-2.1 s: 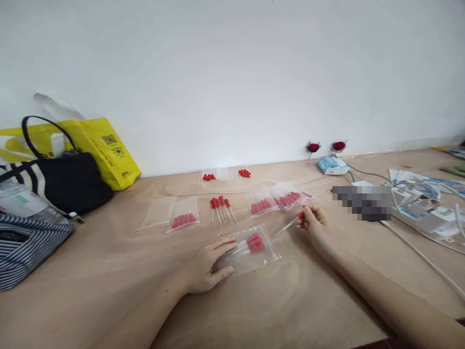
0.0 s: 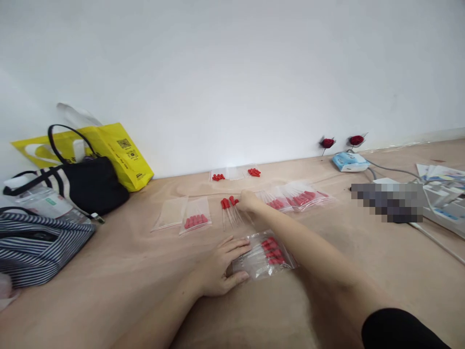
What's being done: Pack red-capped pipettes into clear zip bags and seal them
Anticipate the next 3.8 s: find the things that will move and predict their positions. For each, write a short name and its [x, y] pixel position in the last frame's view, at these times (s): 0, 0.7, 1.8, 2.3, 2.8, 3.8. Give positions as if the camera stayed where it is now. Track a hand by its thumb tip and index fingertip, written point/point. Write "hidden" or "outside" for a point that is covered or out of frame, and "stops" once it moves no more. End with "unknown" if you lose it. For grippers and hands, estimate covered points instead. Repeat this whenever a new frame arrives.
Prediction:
clear zip bag: [264, 255] [264, 254] [265, 253] [264, 253] [262, 253] [258, 241]
red-capped pipette: [240, 207] [303, 215] [278, 236] [265, 240] hidden hidden
left hand: [246, 279]/[255, 250] [244, 275]/[246, 259] [246, 276]/[254, 248] [246, 275]/[255, 246] [246, 275]/[255, 247] [239, 244]/[232, 234]
right hand: [237, 209]/[237, 207] [306, 206]/[311, 196] [290, 226]/[291, 223] [277, 234]/[278, 233] [272, 233]/[270, 238] [278, 228]/[282, 236]

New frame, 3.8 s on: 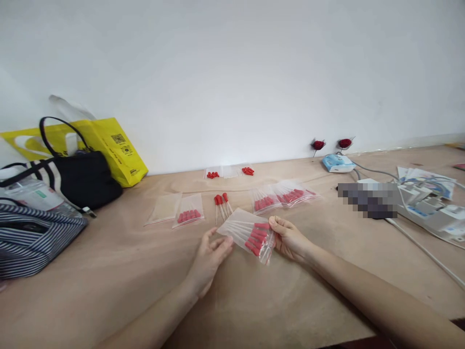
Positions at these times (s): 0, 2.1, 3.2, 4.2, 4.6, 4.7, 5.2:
clear zip bag: [247, 234] [195, 207] stops
clear zip bag: [165, 207] [184, 258] [232, 247] [238, 248] [239, 247] [240, 246] [249, 245]
red-capped pipette: hidden hidden [248, 203] [279, 219] [267, 231] [260, 238] [262, 241]
red-capped pipette: hidden [219, 206] [241, 200] stops
left hand: [229, 237]/[224, 228] [174, 275]/[185, 257] [249, 264]/[250, 239] [254, 260]/[255, 238] [254, 258]/[255, 235] [255, 256]/[256, 234] [237, 259]/[244, 239]
right hand: [266, 221]/[270, 230] [251, 225]/[252, 226] [246, 205]/[243, 197] [278, 213]/[286, 199] [275, 220]/[273, 217] [272, 229]/[269, 225] [272, 239]/[274, 237]

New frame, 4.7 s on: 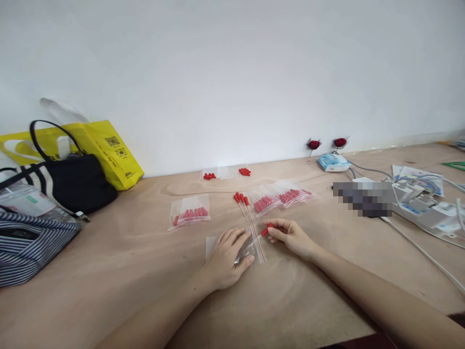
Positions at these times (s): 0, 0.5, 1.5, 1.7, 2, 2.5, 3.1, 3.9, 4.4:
clear zip bag: [236, 248] [245, 247] stops
red-capped pipette: [256, 240] [258, 243] [248, 249] [248, 249] [248, 249] [248, 249] hidden hidden hidden
red-capped pipette: [249, 208] [249, 208] [249, 207] [251, 208] [276, 210] [277, 223] [248, 243] hidden hidden
left hand: [251, 258]/[252, 236] [233, 262]/[240, 241] [231, 267]/[239, 245] [231, 267]/[239, 245] [231, 266]/[239, 244] [230, 264]/[236, 237] stops
right hand: [267, 230]/[265, 227] [268, 241]/[270, 239] [245, 200]/[244, 201] [247, 198]/[247, 200] [281, 193]/[281, 191] [288, 208]/[289, 208] [261, 236]/[260, 236] [240, 201]/[242, 201] unknown

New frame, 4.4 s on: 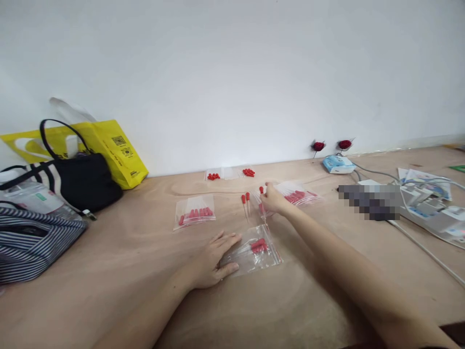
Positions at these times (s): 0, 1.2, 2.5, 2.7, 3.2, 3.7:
red-capped pipette: [248, 204] [248, 204] [257, 196] [284, 211] [285, 227] [274, 240]

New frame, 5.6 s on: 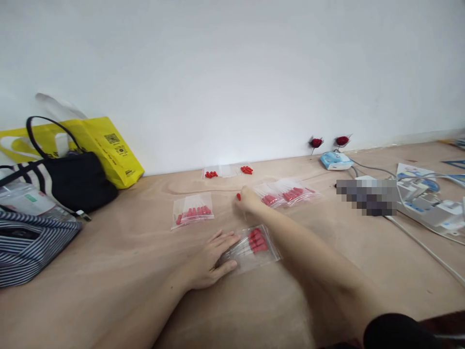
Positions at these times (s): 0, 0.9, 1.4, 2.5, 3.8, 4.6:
clear zip bag: [251, 248] [248, 242] [245, 243] [246, 244] [244, 218] [242, 214]
red-capped pipette: hidden [280, 221] [274, 231] [253, 249] hidden hidden
left hand: [235, 264]/[243, 238] [233, 264]/[237, 235] [233, 264]/[238, 234] [234, 267]/[240, 237] [235, 240]/[241, 240] [233, 229]/[237, 229]

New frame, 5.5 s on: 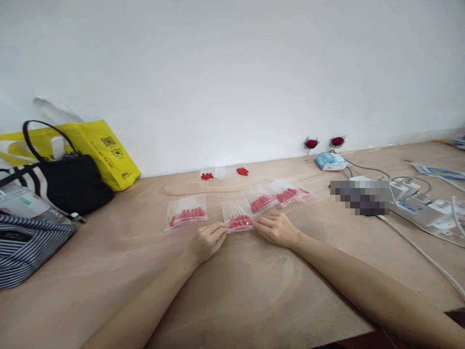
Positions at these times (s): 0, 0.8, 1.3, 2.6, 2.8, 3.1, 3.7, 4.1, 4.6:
clear zip bag: [187, 209] [187, 209] [187, 209] [188, 208] [189, 208] [192, 210] [242, 234] [244, 231] [245, 230]
clear zip bag: [238, 215] [238, 214] [236, 216] [234, 216] [230, 203] stops
left hand: [226, 232]/[231, 232] [250, 227]/[253, 228] [243, 230]/[245, 229] [192, 223]/[194, 213] [192, 222]/[197, 214] [188, 225]/[197, 218] [231, 249]/[240, 245] [233, 246]/[239, 241] [229, 245]/[233, 247]
right hand: [257, 227]/[256, 229] [255, 227]/[256, 229] [255, 228]/[254, 229] [241, 228]/[236, 224] [235, 216]/[231, 214] [245, 227]/[240, 226] [260, 258]/[257, 247] [264, 243]/[263, 245] [265, 241]/[263, 242]

